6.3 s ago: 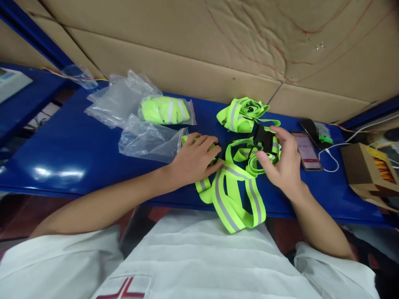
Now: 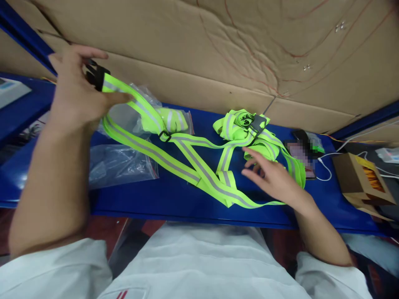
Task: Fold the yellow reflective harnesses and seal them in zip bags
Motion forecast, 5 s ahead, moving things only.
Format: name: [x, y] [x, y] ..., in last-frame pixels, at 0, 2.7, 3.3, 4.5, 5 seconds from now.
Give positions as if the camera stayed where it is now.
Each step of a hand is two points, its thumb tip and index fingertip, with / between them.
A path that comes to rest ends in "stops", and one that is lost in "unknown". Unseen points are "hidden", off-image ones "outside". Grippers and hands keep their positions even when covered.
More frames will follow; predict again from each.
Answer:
yellow reflective harness with black buckle: [199, 162] [252, 196] [247, 196] [237, 195] [244, 191]
left hand: [133, 103]/[105, 55] [221, 152]/[212, 142] [226, 165]/[209, 153] [227, 182]/[235, 166] [242, 174]/[257, 134]
right hand: [244, 171]/[242, 149] [256, 148]/[253, 141] [243, 156]/[245, 150] [232, 172]/[234, 166] [273, 163]/[265, 164]

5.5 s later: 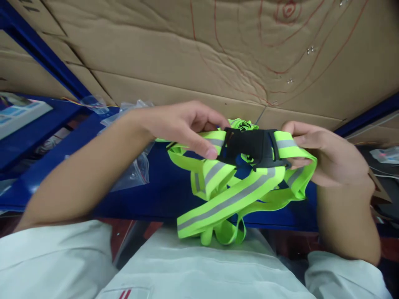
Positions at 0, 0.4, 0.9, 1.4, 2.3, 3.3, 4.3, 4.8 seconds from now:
yellow reflective harness with black buckle: [237, 179] [228, 175] [224, 178] [229, 176] [229, 181] [227, 178] [240, 186] [234, 190]
left hand: [217, 157]/[219, 134] [223, 149]/[220, 141] [227, 141]/[230, 126] [220, 141]/[225, 128] [218, 173]/[232, 131] [229, 126]/[232, 121] [254, 167]/[257, 151] [259, 184]/[262, 165]
right hand: [282, 143]/[284, 147] [265, 155]/[263, 149] [252, 156]/[244, 143] [250, 153]/[250, 159] [280, 139]/[259, 143] [254, 152]/[240, 145] [264, 147]/[251, 155] [242, 161]/[242, 158]

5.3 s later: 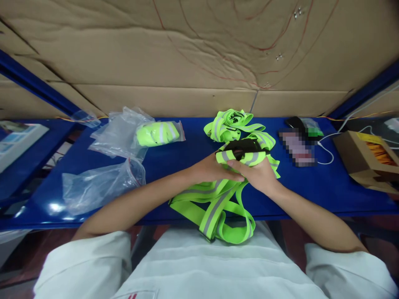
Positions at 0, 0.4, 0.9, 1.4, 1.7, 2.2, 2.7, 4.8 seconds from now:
yellow reflective harness with black buckle: [224, 189] [227, 184] [226, 178] [227, 179] [226, 178] [227, 165] [198, 128] hidden
left hand: [248, 180]/[252, 158] [242, 147]/[247, 146] [230, 123]/[227, 139] [239, 138]/[249, 150] [243, 148]/[255, 155] [233, 133]/[259, 135] [134, 51]/[205, 35] unknown
right hand: [227, 161]/[227, 155] [232, 160]/[228, 149] [247, 147]/[233, 145] [247, 140]/[237, 138] [235, 155]/[228, 158] [225, 181]/[216, 167] [229, 171]/[223, 154] unknown

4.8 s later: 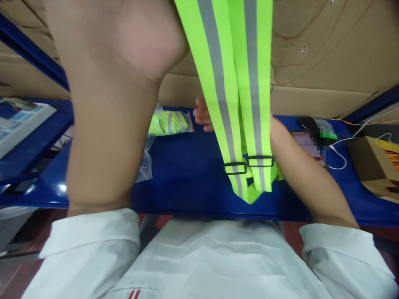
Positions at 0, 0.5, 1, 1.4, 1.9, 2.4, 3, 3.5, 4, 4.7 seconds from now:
yellow reflective harness with black buckle: hidden [214, 110] [236, 143] [227, 170] [233, 169] [238, 170] [240, 173] [239, 175] [243, 174] [233, 179]

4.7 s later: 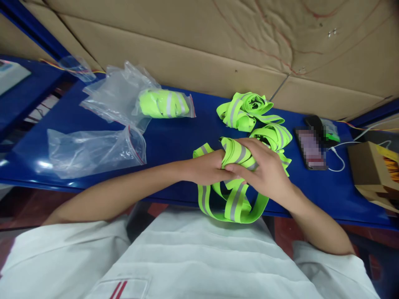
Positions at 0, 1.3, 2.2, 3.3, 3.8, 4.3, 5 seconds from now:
yellow reflective harness with black buckle: [236, 173] [235, 179] [238, 173] [228, 175] [243, 164] [238, 160] [234, 164]
left hand: [249, 180]/[246, 175] [245, 183]/[242, 190] [244, 193]/[242, 186] [236, 188]/[231, 183] [250, 183]/[247, 173] [247, 176]/[242, 171] [240, 177]/[236, 172]
right hand: [228, 167]/[230, 143] [239, 149]/[233, 140] [243, 150]/[250, 156] [221, 176]/[222, 144] [241, 149]/[247, 127] [244, 145]/[245, 133] [244, 136]/[235, 136]

